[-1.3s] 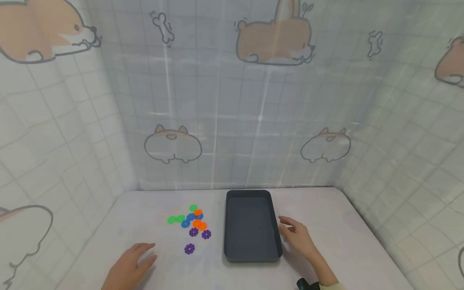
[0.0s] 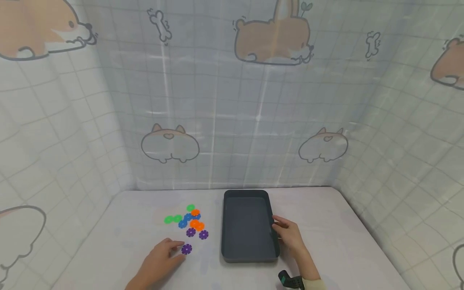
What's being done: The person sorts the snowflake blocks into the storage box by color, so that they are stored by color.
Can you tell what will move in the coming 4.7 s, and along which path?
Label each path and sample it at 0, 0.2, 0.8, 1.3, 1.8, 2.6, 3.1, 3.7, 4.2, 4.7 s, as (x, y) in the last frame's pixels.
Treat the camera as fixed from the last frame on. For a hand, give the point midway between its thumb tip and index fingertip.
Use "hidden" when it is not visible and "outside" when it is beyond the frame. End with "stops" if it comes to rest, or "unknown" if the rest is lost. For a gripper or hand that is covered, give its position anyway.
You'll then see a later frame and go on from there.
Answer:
purple snowflake block: (186, 249) (187, 248) (187, 248) (207, 233) (235, 217) (257, 203) (261, 200) stops
left hand: (178, 255) (180, 255) (181, 252) (198, 234) (226, 216) (249, 203) (254, 200) stops

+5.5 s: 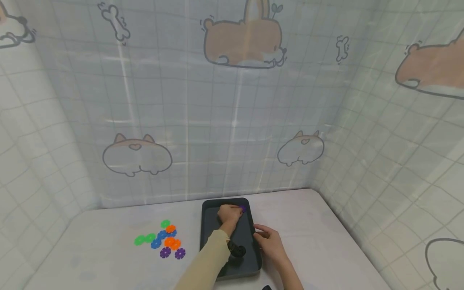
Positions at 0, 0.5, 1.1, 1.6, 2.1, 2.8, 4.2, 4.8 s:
purple snowflake block: (165, 252) (165, 252) (165, 252) (165, 252) (165, 255) (166, 254) (217, 222) (229, 213)
left hand: (234, 211) (234, 209) (215, 211) (177, 244) (155, 264) (155, 262) (207, 225) (220, 215)

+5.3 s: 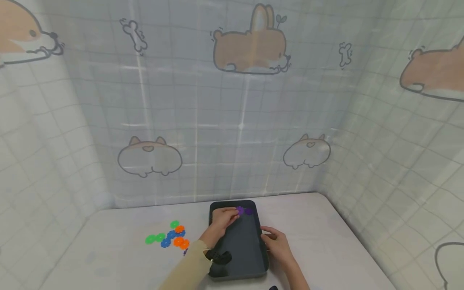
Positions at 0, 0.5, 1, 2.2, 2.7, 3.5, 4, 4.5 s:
left hand: (231, 212) (231, 212) (232, 213) (232, 212) (232, 213) (218, 211) (198, 229) (182, 252)

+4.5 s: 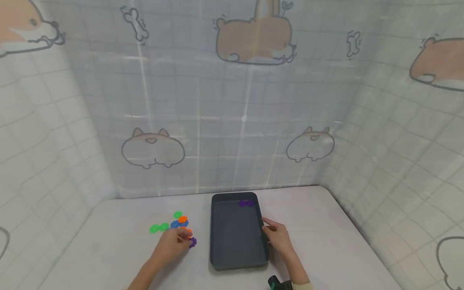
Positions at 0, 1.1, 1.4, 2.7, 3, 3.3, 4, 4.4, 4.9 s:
purple snowflake block: (192, 242) (192, 238) (196, 233) (230, 208) (234, 203) stops
left hand: (184, 243) (184, 241) (188, 234) (222, 209) (225, 204) stops

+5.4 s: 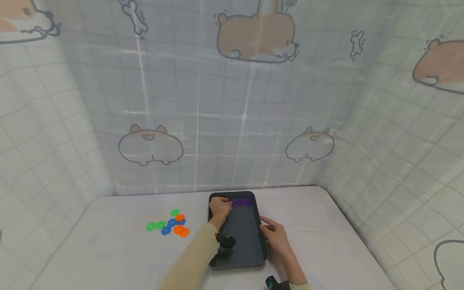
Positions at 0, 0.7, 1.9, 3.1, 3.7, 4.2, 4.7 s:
left hand: (223, 202) (223, 203) (224, 203) (227, 199) (196, 197) (163, 209) (144, 223)

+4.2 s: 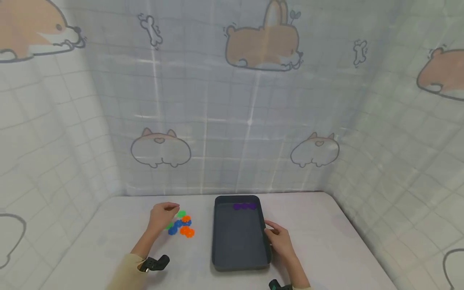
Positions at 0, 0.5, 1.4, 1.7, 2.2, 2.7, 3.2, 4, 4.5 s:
green snowflake block: (159, 226) (159, 226) (158, 226) (158, 225) (166, 225) (186, 227) (203, 226) (229, 218) (240, 214)
left hand: (171, 209) (152, 223) (148, 229) (149, 229) (156, 228) (177, 230) (195, 226) (222, 218) (233, 215)

